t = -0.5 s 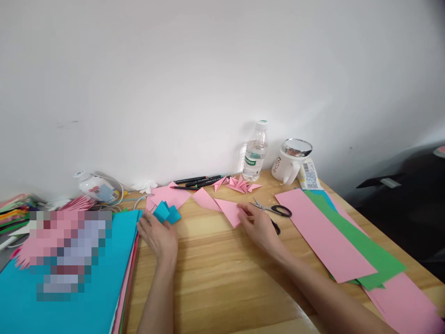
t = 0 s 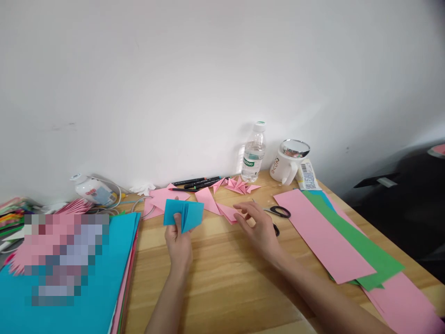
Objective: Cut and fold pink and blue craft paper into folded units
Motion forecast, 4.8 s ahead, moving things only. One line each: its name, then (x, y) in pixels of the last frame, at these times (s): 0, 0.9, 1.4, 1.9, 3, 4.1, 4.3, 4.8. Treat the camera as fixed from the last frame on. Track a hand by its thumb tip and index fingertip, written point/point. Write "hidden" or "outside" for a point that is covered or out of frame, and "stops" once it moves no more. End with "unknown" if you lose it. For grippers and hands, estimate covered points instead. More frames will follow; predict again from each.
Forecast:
folded blue paper strip: (184, 214) (215, 230) (218, 227) (221, 238) (220, 220) (217, 219) stops
left hand: (178, 212)/(183, 204) (214, 223)/(212, 223) (219, 230)/(216, 224) (222, 236)/(219, 227) (230, 235)/(227, 221) (228, 229)/(224, 221) stops
right hand: (237, 215)/(234, 208) (226, 252)/(220, 249) (229, 249)/(226, 245) (231, 247)/(225, 250) (230, 221)/(241, 217) (233, 221)/(232, 214) (232, 222)/(233, 210) (232, 221)/(233, 215)

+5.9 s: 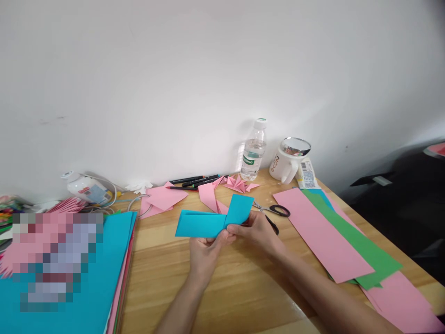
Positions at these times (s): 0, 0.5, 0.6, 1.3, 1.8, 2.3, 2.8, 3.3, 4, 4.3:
folded blue paper strip: (218, 222) (216, 219) (220, 220) (226, 224) (228, 225) (233, 229) (238, 225) (232, 238) stops
left hand: (231, 231)/(230, 228) (229, 229)/(230, 224) (232, 231)/(232, 226) (223, 226)/(219, 223) (220, 223)/(220, 220) (226, 237)/(235, 228) (224, 229)/(228, 216) (237, 237)/(237, 245) (237, 238)/(234, 249) (237, 239)/(233, 250)
right hand: (228, 231)/(229, 226) (233, 215)/(232, 224) (232, 218)/(236, 226) (233, 217)/(237, 221) (231, 221)/(241, 226) (237, 211)/(239, 221) (238, 210)/(242, 215) (229, 224)/(243, 231) (228, 225)/(238, 230) (228, 225)/(239, 230)

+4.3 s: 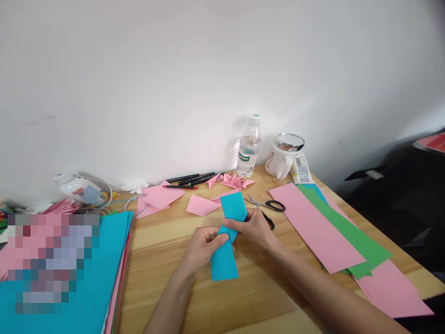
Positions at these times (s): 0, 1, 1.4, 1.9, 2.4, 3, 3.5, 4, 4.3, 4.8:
folded blue paper strip: (228, 235) (227, 238) (228, 237) (229, 238) (230, 239) (233, 229) (234, 225) (212, 252) (209, 252) (207, 250)
left hand: (232, 235)/(229, 246) (234, 237)/(232, 245) (234, 236)/(233, 244) (237, 237)/(236, 244) (231, 232)/(240, 249) (230, 230)/(237, 242) (229, 229)/(234, 235) (206, 257)/(207, 251) (203, 278)/(212, 261) (202, 286)/(213, 260)
right hand: (223, 222)/(234, 226) (224, 220)/(234, 227) (221, 225)/(234, 228) (222, 225)/(237, 228) (223, 225)/(236, 224) (227, 216)/(241, 214) (229, 213)/(242, 213) (207, 240)/(221, 231) (207, 241)/(216, 224) (205, 248)/(207, 253)

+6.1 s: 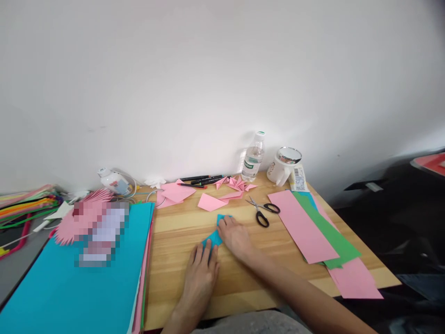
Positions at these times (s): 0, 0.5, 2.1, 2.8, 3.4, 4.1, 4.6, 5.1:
folded pink paper strip: (219, 199) (219, 199) (216, 227) (218, 229) (217, 240) (221, 241) (224, 219) (210, 219)
folded blue paper strip: (214, 238) (210, 236) (175, 223) (175, 223) (175, 223) (175, 223) (191, 216) (204, 206)
left hand: (214, 260)/(216, 248) (211, 256)/(214, 245) (219, 244)/(219, 225) (228, 256)/(230, 231) (212, 246)/(214, 223) (206, 221)/(206, 234) (206, 220)/(206, 212) unknown
right hand: (218, 229)/(219, 229) (211, 228)/(214, 233) (224, 222)/(222, 228) (243, 230)/(242, 237) (219, 226)/(221, 231) (216, 230)/(221, 236) (223, 212)/(223, 214) (215, 227)/(219, 216)

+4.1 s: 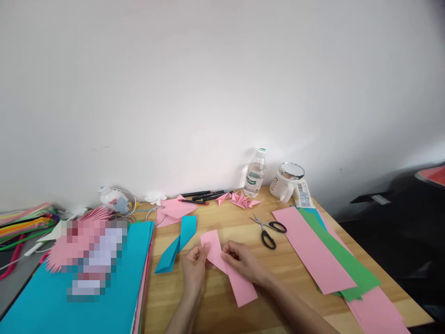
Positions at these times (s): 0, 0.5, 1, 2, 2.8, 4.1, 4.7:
folded pink paper strip: (227, 265) (230, 239) (214, 240) (209, 229) (221, 230) (227, 250) (228, 252)
folded blue paper strip: (177, 244) (194, 236) (209, 228) stops
left hand: (211, 243)/(211, 257) (211, 241)/(210, 231) unknown
right hand: (222, 254)/(228, 260) (228, 233)/(228, 235) (221, 250)/(225, 237) (234, 242)/(227, 241) (226, 241)/(231, 233) (221, 243)/(221, 243) (224, 239)/(224, 248)

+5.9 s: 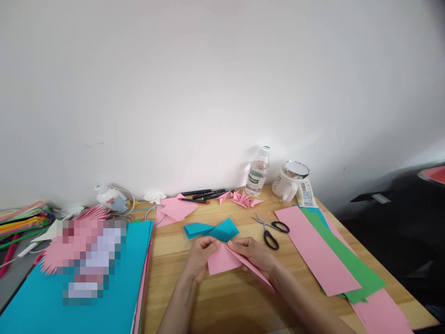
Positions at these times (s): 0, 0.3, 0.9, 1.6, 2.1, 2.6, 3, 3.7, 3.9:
folded pink paper strip: (231, 257) (231, 257) (232, 261) (232, 261) (232, 255) (238, 251) (239, 252) (237, 258) (237, 260)
left hand: (223, 242)/(220, 248) (223, 242)/(219, 250) (226, 245)/(221, 248) (226, 244)/(222, 247) (226, 241)/(224, 239) (225, 249)/(232, 245) (233, 254)/(236, 242) (231, 247)/(229, 250) (231, 247)/(229, 249)
right hand: (227, 242)/(233, 257) (228, 242)/(233, 255) (226, 245)/(229, 256) (224, 246)/(227, 254) (227, 237)/(231, 243) (232, 232)/(233, 238) (232, 232)/(233, 238) (226, 239)/(227, 244) (226, 240)/(227, 244)

